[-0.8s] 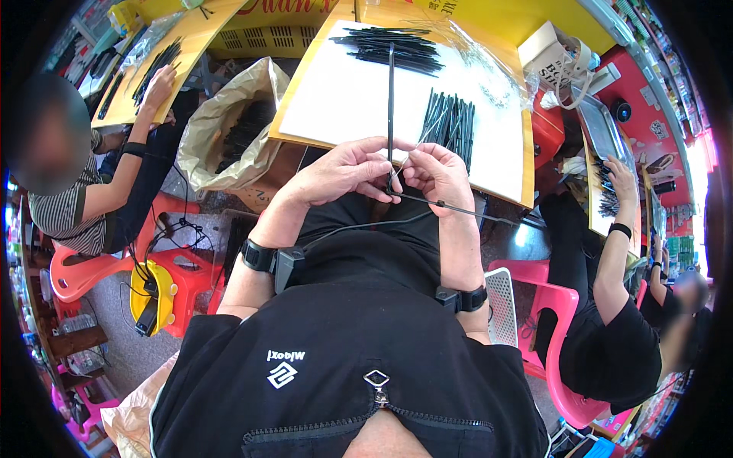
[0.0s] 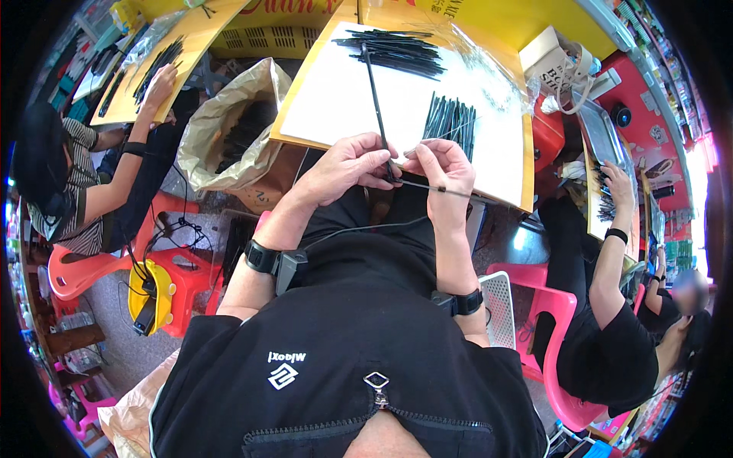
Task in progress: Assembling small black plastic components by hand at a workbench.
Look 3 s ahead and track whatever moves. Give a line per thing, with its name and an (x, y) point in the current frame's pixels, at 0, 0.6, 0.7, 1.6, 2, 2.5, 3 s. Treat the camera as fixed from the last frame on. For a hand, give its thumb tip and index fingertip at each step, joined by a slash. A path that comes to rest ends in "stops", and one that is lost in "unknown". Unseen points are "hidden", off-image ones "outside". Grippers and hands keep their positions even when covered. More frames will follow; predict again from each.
hinged black rib assembly: (387, 164) (369, 151) (369, 151) (378, 158) stops
left hand: (386, 153)/(395, 154) (371, 141)/(377, 142) (373, 145)/(379, 146) (386, 166)/(387, 168) (388, 166)/(388, 164) (388, 168)/(386, 169) (388, 161)/(390, 160)
right hand: (421, 146)/(420, 143) (409, 170)/(404, 154) (412, 164)/(407, 151) (415, 153)/(412, 148) (417, 150)/(414, 147) stops

